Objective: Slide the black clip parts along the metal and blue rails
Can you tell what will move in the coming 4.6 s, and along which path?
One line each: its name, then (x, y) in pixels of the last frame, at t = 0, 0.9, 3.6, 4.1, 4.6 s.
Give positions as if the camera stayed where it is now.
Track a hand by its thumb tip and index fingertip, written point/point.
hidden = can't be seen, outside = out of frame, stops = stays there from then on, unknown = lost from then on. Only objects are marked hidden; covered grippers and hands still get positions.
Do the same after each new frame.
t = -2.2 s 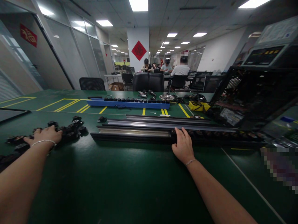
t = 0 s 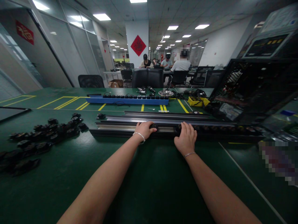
black plastic clip: (154, 127) (144, 127) (94, 126) (74, 128) (67, 130)
left hand: (156, 129)/(154, 124) (144, 128)/(144, 123) (95, 124)/(94, 122) (76, 127)/(73, 128) (76, 126)/(69, 124)

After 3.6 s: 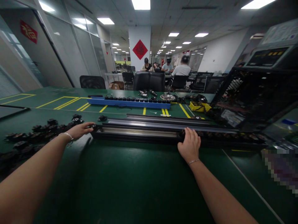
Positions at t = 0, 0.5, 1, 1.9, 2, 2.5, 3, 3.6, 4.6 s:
black plastic clip: (95, 128) (75, 130) (68, 131) hidden hidden hidden hidden hidden hidden
black plastic clip: (182, 134) (182, 134) (182, 133) (181, 133) (180, 133) (170, 132) (160, 132) (147, 131) (132, 129)
left hand: (97, 127)/(95, 125) (78, 129)/(74, 130) (77, 128)/(70, 125) (185, 136)/(180, 131) (184, 135)/(179, 131) (173, 135)/(169, 130) (162, 134)/(160, 129) (147, 133)/(146, 128) (131, 132)/(131, 126)

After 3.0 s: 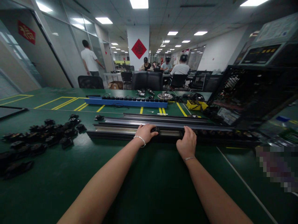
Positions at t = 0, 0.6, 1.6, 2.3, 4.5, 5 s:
black plastic clip: (156, 130) (142, 129) (128, 128) (121, 128) (97, 128) (90, 128)
left hand: (157, 133)/(155, 128) (143, 132)/(142, 126) (126, 131)/(127, 125) (119, 130)/(120, 125) (97, 128)/(96, 124) (88, 128)/(90, 125)

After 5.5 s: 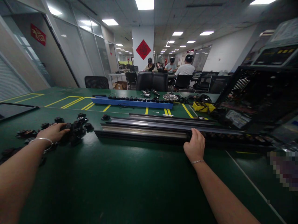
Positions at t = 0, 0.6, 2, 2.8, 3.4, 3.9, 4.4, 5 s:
black plastic clip: (189, 135) (189, 135) (177, 133) (167, 133) (162, 131) (158, 131) (154, 131) (147, 129)
left hand: (69, 125)/(65, 125) (67, 121)/(48, 116) (155, 136)/(153, 127) (162, 146)/(165, 136) (163, 146)/(167, 134) unknown
right hand: (189, 141)/(191, 129) (189, 141)/(191, 129) (180, 144)/(179, 129) (175, 144)/(171, 132) (174, 144)/(170, 131) (177, 143)/(173, 132) stops

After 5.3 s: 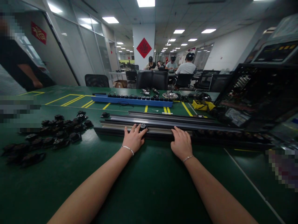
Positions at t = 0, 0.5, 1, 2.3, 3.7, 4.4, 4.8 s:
black plastic clip: (143, 126) (140, 127) (135, 126) (118, 125) (105, 125) (97, 124) (82, 129)
left hand: (143, 139)/(147, 129) (140, 138)/(143, 129) (134, 138)/(138, 129) (119, 136)/(121, 127) (106, 134)/(107, 126) (97, 133)/(98, 124) (85, 133)/(85, 129)

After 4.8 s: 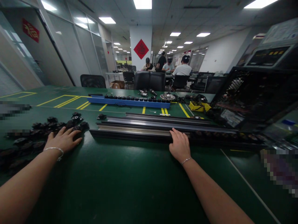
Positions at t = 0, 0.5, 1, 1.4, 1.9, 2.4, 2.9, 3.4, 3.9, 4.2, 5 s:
black plastic clip: hidden (193, 133) (191, 133) (189, 133) (184, 133) (180, 133) (176, 134) (171, 133) (168, 133) (166, 132) (158, 131)
left hand: (81, 136)/(80, 131) (123, 129)/(121, 122) (147, 136)/(146, 128) (148, 137)/(146, 128) (148, 137)/(146, 129) (148, 137)/(146, 129) (148, 137)/(146, 128) (149, 139)/(147, 128) (156, 149)/(160, 136) stops
right hand: (173, 143)/(170, 132) (190, 134)/(195, 126) (190, 135)/(195, 128) (188, 136)/(194, 127) (184, 137)/(187, 127) (179, 138)/(181, 128) (177, 140)/(176, 129) (174, 141)/(172, 128) (172, 141)/(168, 130) (171, 142)/(166, 129) (167, 145)/(160, 130)

